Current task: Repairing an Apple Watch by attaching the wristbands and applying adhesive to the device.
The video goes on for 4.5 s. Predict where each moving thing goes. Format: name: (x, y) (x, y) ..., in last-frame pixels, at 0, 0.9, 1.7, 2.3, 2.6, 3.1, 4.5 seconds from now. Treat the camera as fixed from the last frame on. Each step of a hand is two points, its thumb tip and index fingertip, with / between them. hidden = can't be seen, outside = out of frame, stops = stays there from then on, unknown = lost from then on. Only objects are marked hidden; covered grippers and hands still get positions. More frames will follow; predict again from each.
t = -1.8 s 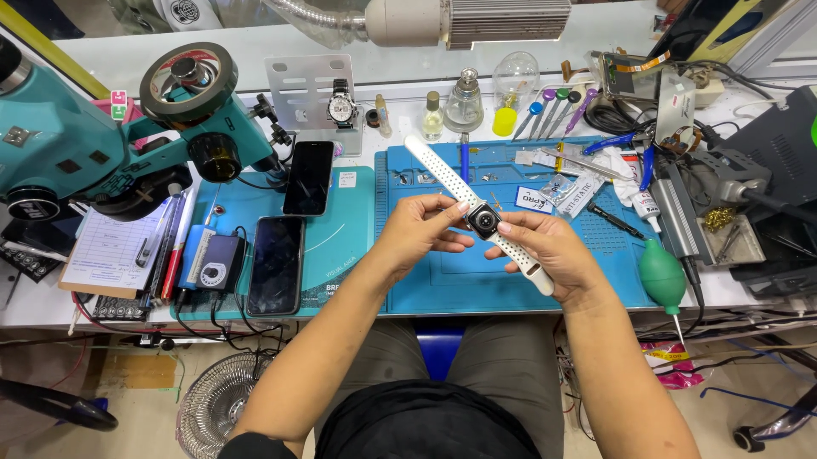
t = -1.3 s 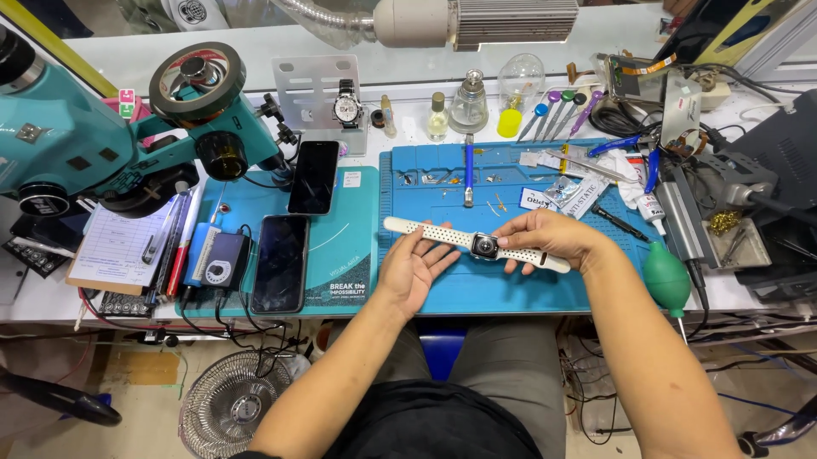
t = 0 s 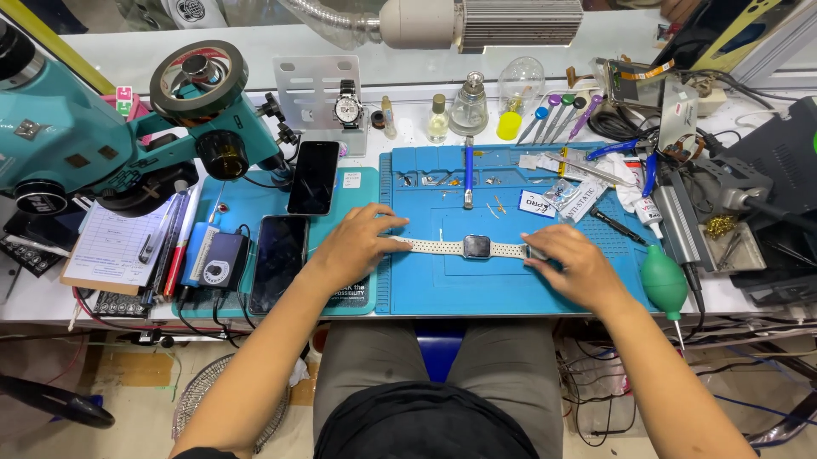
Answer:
white adhesive tube: (646, 208) (646, 208) (664, 206) (456, 291) (448, 293) (491, 344) (499, 322)
small white tube cap: (657, 231) (657, 231) (571, 279) (510, 313) (499, 315) hidden hidden
left hand: (383, 248)/(405, 249) (419, 271)/(416, 259) (417, 270)/(416, 269) (450, 286)/(477, 280) (441, 288)/(462, 283) (506, 377)/(477, 352) (508, 352)/(493, 323)
right hand: (527, 258)/(521, 242) (606, 249)/(605, 250) (680, 198)/(705, 206) (520, 301)/(496, 314) (495, 317)/(492, 323) (505, 320)/(518, 345) (505, 298)/(516, 315)

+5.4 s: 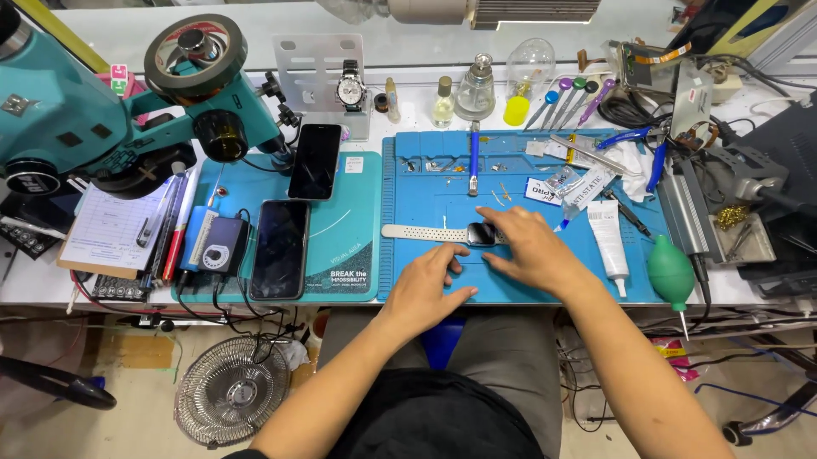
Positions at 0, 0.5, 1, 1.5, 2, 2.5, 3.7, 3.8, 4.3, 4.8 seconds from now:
Apple Watch with white perforated band: (481, 235) (486, 222) (493, 211) (498, 220) (501, 223) (501, 223) (506, 223) (507, 223) (510, 224) (514, 224)
left hand: (468, 294)/(466, 255) (484, 276)/(473, 248) (483, 223)/(477, 188) (500, 236)/(483, 190) (511, 240)/(497, 196) (506, 236)/(493, 199) (502, 246)/(487, 194) (502, 245)/(488, 195) (507, 248)/(492, 196) (514, 252)/(496, 196)
right hand: (490, 257)/(480, 213) (493, 238)/(490, 192) (495, 227)/(490, 196) (509, 234)/(486, 222) (509, 242)/(495, 226) (511, 230)/(493, 223) (527, 241)/(532, 202) (528, 241)/(536, 200) (530, 242)/(546, 193) (534, 244)/(568, 182)

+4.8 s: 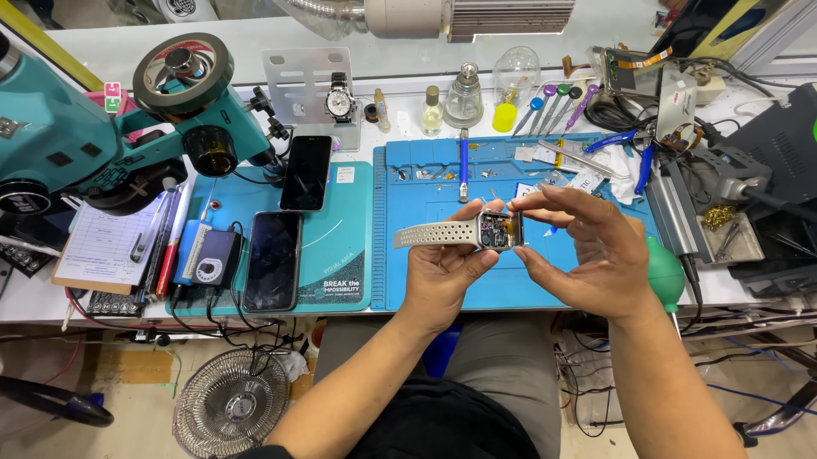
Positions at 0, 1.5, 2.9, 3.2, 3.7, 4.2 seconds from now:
right hand: (516, 249)/(544, 187) (501, 249)/(531, 184) (522, 243)/(562, 152) (520, 244)/(560, 161) (518, 253)/(559, 177) (514, 254)/(556, 182)

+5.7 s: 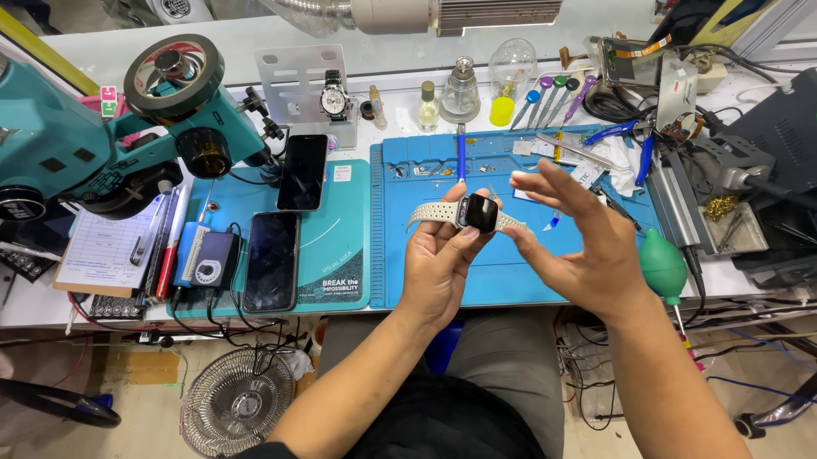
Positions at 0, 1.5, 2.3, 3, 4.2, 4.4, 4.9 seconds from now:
Apple Watch with white perforated band: (477, 213) (494, 228) (498, 233) (491, 223) (452, 183) (459, 192) (463, 200)
left hand: (473, 232)/(462, 191) (501, 254)/(484, 211) (503, 257)/(484, 209) (500, 249)/(482, 204) (450, 201)/(440, 173) (457, 204)/(449, 183) (461, 212)/(453, 186)
right hand: (510, 233)/(545, 169) (513, 256)/(551, 183) (518, 264)/(566, 188) (515, 247)/(561, 167) (507, 283)/(503, 263) (522, 279)/(516, 265) (528, 277)/(524, 262)

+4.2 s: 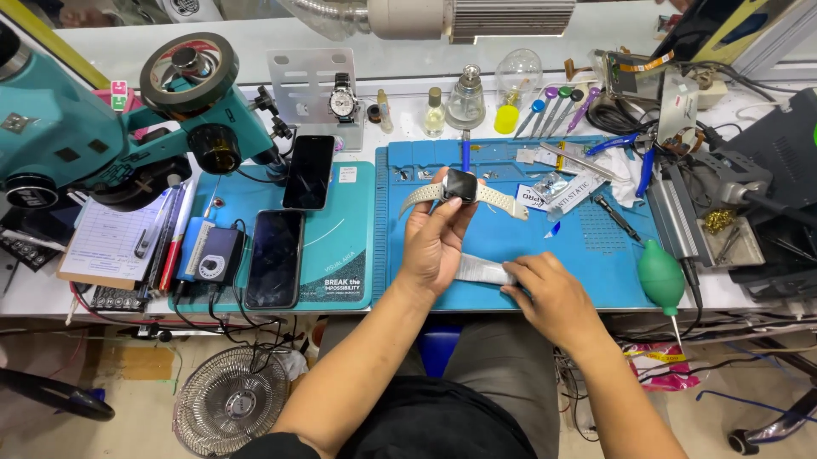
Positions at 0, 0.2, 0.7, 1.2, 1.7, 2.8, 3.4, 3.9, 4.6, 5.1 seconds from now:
Apple Watch with white perforated band: (461, 186) (466, 195) (469, 203) (469, 203) (468, 201) (486, 213) (495, 215) (497, 221) (497, 226) (486, 225)
white adhesive tube: (483, 270) (487, 271) (487, 271) (487, 273) (487, 273) (598, 201) (553, 209) (555, 211) (588, 234) (546, 228)
small white tube cap: hidden (528, 272) (529, 275) (534, 277) hidden (593, 288) stops
left hand: (458, 204)/(449, 176) (464, 207)/(457, 186) (468, 215)/(460, 190) (468, 214)/(460, 189) (465, 214)/(456, 186) (486, 228)/(478, 194) (493, 230)/(486, 193) (491, 225)/(492, 196) (508, 245)/(491, 194) (492, 238)/(476, 196)
right hand: (511, 287)/(508, 267) (526, 284)/(520, 269) (531, 281)/(527, 267) (531, 285)/(531, 267) (554, 268)/(548, 245) (532, 219)/(574, 213) (510, 233)/(541, 221) (511, 237)/(542, 223) (511, 245)/(548, 233) (511, 247)/(536, 237)

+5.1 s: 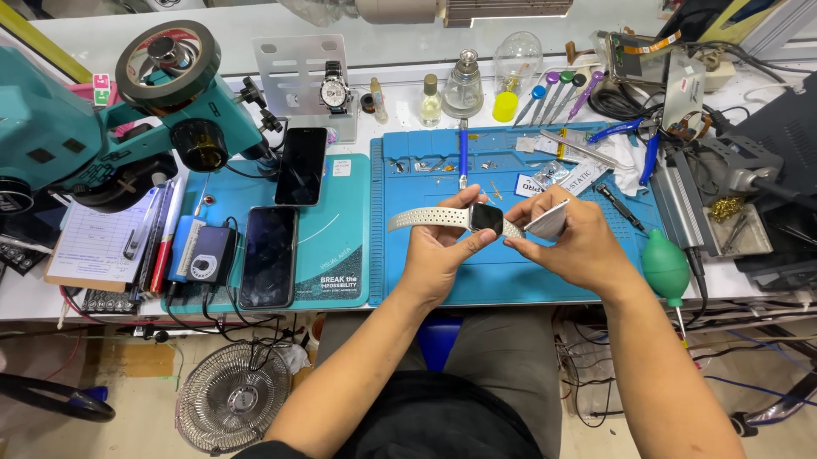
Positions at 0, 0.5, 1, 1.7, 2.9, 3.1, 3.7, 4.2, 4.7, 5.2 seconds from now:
Apple Watch with white perforated band: (485, 219) (483, 242) (481, 244) (474, 244) stops
white adhesive tube: (548, 222) (504, 240) (596, 231) (575, 242) (549, 222) (546, 222) stops
left hand: (492, 233)/(475, 189) (428, 240)/(401, 194) (478, 262)/(492, 205) (465, 255)/(496, 204) (466, 256)/(490, 204) stops
right hand: (512, 242)/(538, 232) (520, 259)/(518, 236) (584, 220)/(566, 225) (564, 235)/(540, 234) (538, 208)/(518, 226) (534, 208)/(513, 232) stops

